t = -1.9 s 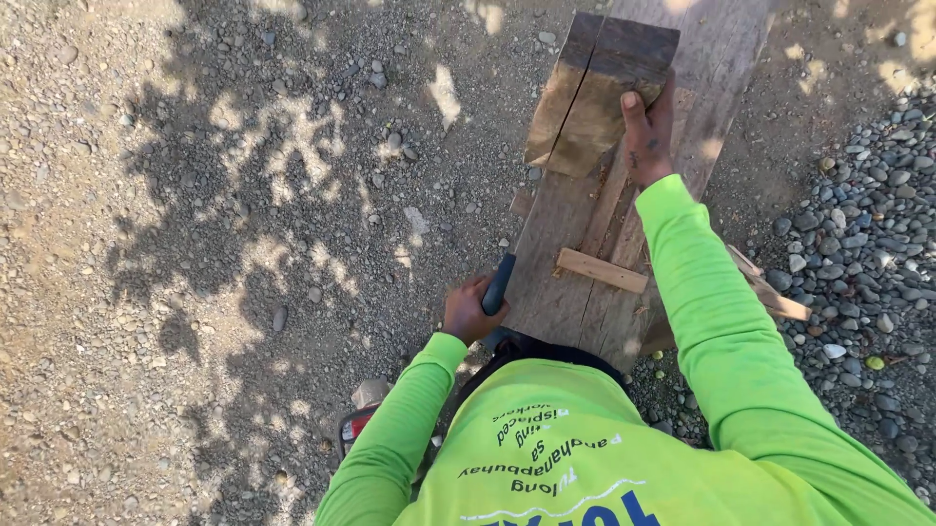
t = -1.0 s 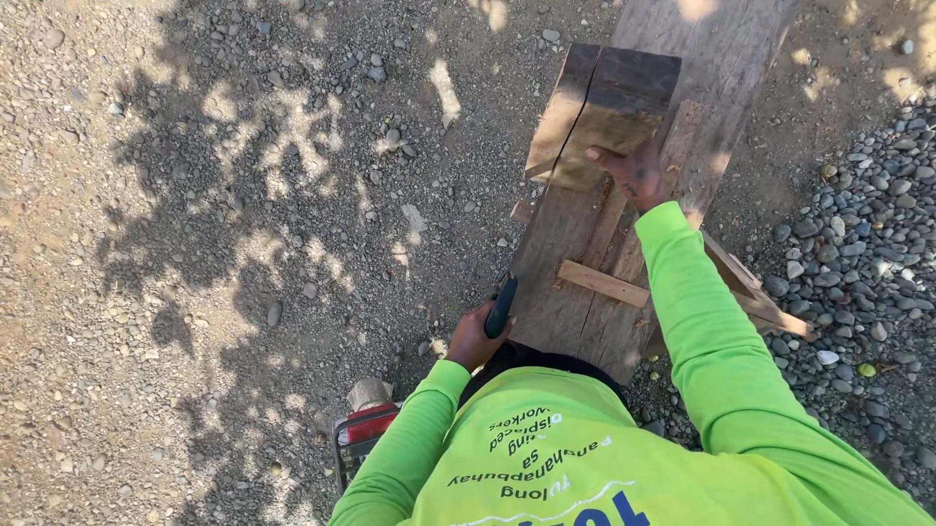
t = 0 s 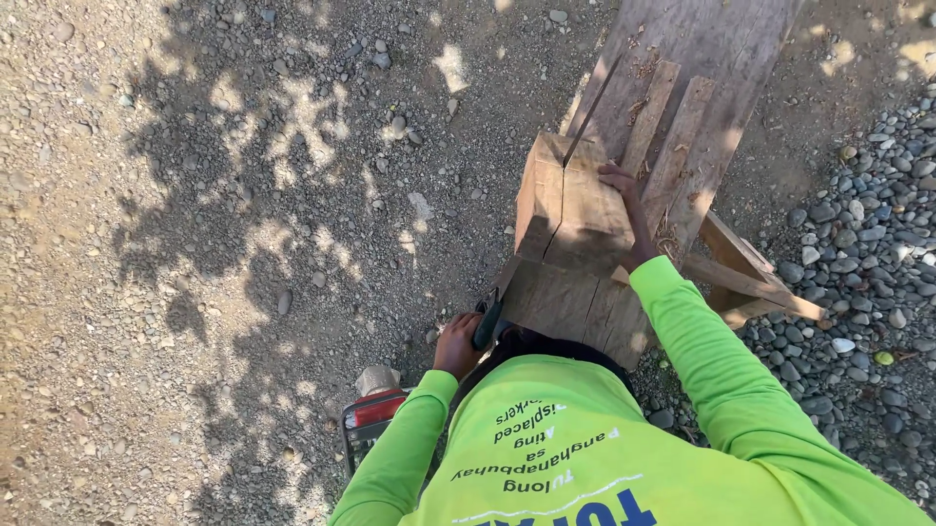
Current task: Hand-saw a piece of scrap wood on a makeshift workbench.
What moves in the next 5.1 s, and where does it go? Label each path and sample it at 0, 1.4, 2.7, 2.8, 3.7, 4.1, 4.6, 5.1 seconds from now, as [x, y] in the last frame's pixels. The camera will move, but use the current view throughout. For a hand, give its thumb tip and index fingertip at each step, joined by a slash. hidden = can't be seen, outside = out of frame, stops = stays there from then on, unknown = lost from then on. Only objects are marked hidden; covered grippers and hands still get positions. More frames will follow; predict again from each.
weathered wooden block: [575, 202] [569, 124] [572, 117] [572, 116] [582, 110] [577, 105] [570, 103] [569, 103]
handsaw with dark blue handle: [502, 283] [513, 214] [532, 196] [533, 187] [521, 218] [521, 201] [522, 202] [496, 262]
left hand: [489, 342]/[485, 317] [507, 270]/[506, 264] [536, 245]/[512, 208] [537, 232]/[517, 195] [512, 272]/[502, 223] [518, 255]/[505, 209] [516, 264]/[501, 219] [483, 338]/[471, 288]
right hand: [577, 225]/[600, 180] [598, 108]/[592, 125] [573, 145]/[610, 128] [572, 144]/[610, 128] [579, 141]/[612, 131] [579, 127]/[609, 118] stops

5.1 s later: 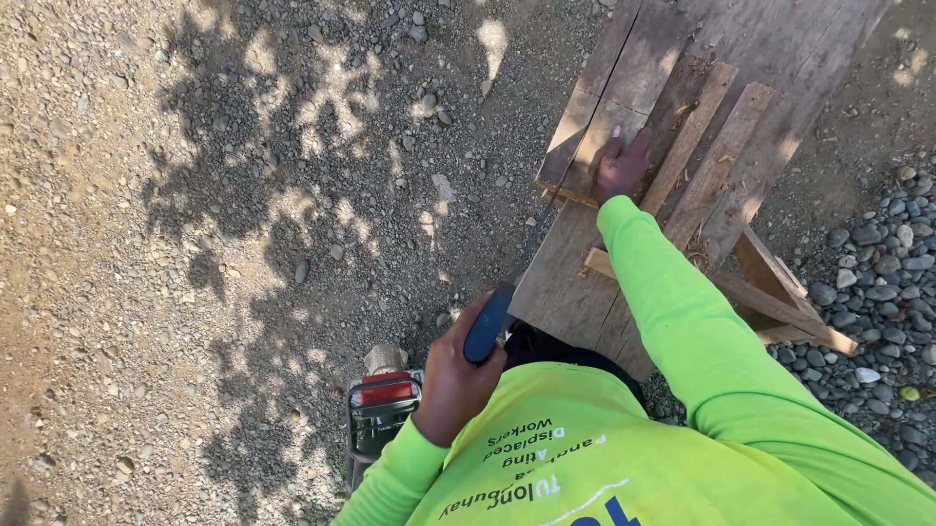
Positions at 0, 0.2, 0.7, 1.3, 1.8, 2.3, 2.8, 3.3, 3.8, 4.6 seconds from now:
weathered wooden block: [611, 99] [612, 99] [621, 94] [616, 100] [621, 100] [617, 101] [630, 95] [617, 100] stops
handsaw with dark blue handle: [519, 269] [517, 269] [578, 137] [539, 203] [579, 130] [538, 226] [594, 99] [555, 188] [568, 160] [532, 242]
left hand: [498, 346]/[490, 293] [499, 349]/[495, 294] [581, 159]/[569, 135] [525, 255]/[516, 208] [596, 139]/[573, 110] [527, 280]/[501, 251] [602, 108]/[580, 99] [559, 216]/[538, 193] [571, 187]/[551, 170] [520, 302]/[500, 273]

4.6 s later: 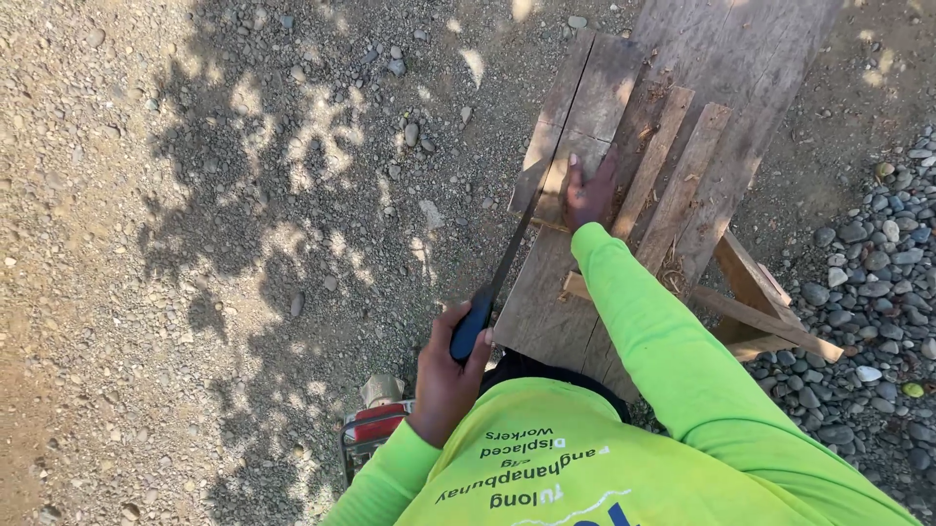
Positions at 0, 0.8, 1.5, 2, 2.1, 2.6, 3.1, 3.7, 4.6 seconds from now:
handsaw with dark blue handle: [496, 278] [540, 168] [520, 219] [528, 215] [510, 255] [525, 223] [529, 206] [524, 223] [493, 291]
left hand: [487, 338]/[467, 309] [552, 180]/[533, 162] [521, 251]/[502, 230] [528, 252]/[510, 223] [505, 302]/[487, 271] [521, 257]/[507, 229] [531, 240]/[517, 210] [519, 261]/[505, 233] [480, 357]/[463, 316]
right hand: [574, 156]/[616, 143] [574, 155]/[613, 149] [574, 155]/[611, 157] stops

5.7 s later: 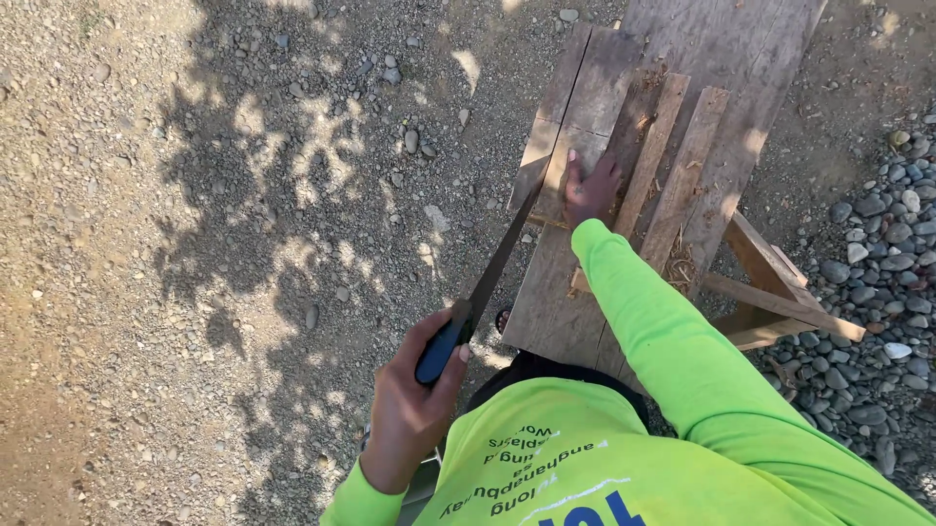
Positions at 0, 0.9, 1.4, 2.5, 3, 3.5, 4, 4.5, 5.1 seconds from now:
handsaw with dark blue handle: [481, 289] [537, 157] [504, 207] [500, 220] [552, 125] [550, 133] [499, 240] [549, 141] [534, 177]
left hand: [464, 352]/[449, 314] [544, 173]/[522, 147] [485, 236]/[458, 200] [482, 258]/[457, 218] [558, 142]/[537, 118] [559, 145]/[544, 121] [489, 280]/[465, 239] [555, 157]/[535, 132] [531, 205]/[512, 175]

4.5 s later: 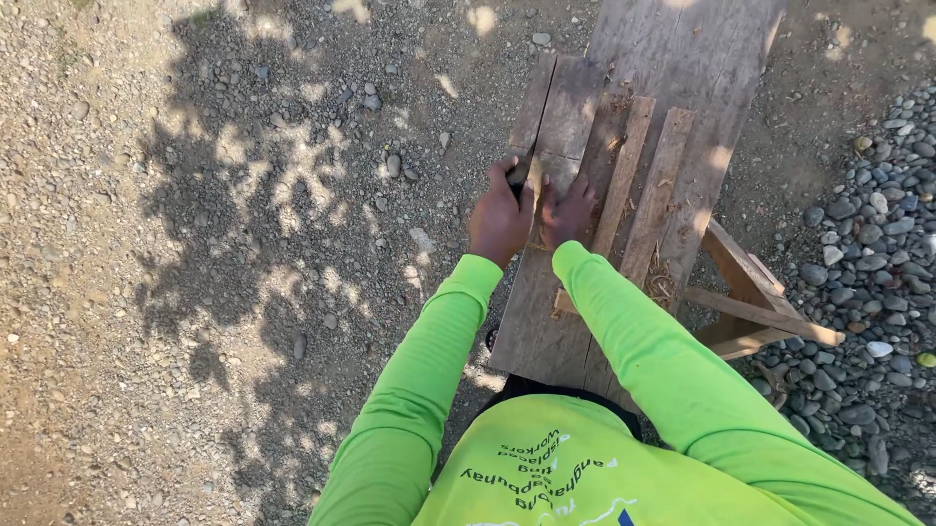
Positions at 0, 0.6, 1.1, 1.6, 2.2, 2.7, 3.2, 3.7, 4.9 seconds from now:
handsaw with dark blue handle: [521, 168] [505, 206] [496, 214] [514, 183] [458, 288] [520, 168] [516, 171] [502, 221] [517, 166]
left hand: [527, 184]/[507, 160] [504, 234]/[484, 205] [495, 239]/[471, 211] [517, 199]/[498, 172] [448, 339]/[424, 300] [527, 190]/[507, 163] [525, 186]/[509, 173] [506, 243]/[490, 230] [529, 172]/[505, 179]

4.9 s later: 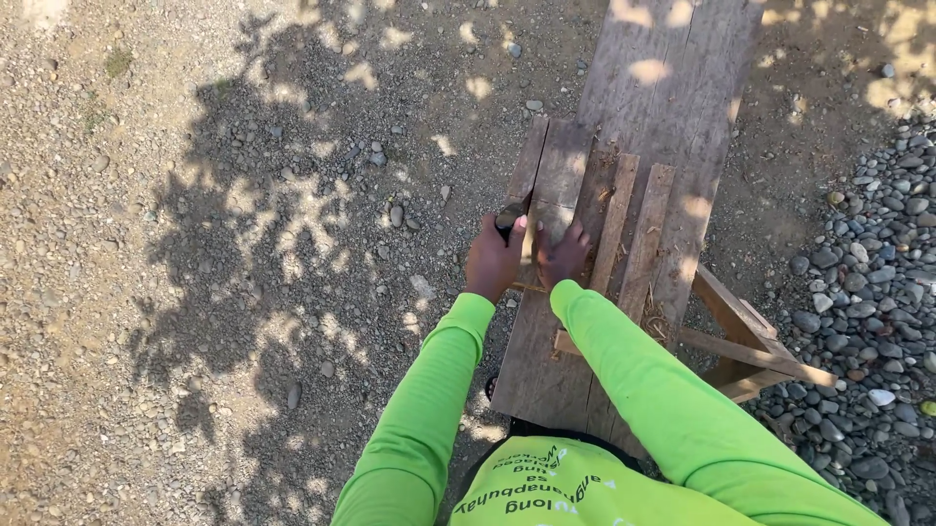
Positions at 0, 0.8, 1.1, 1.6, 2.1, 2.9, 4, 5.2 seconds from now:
handsaw with dark blue handle: [513, 213] [514, 220] [514, 220] [515, 219] [513, 222] [513, 221] [512, 221] [506, 255]
left hand: [524, 218]/[502, 225] [527, 239]/[519, 229] [527, 239]/[518, 236] [528, 240]/[518, 236] [528, 240]/[518, 235] [527, 239]/[515, 236] [527, 240]/[518, 239] [515, 288]/[505, 287]

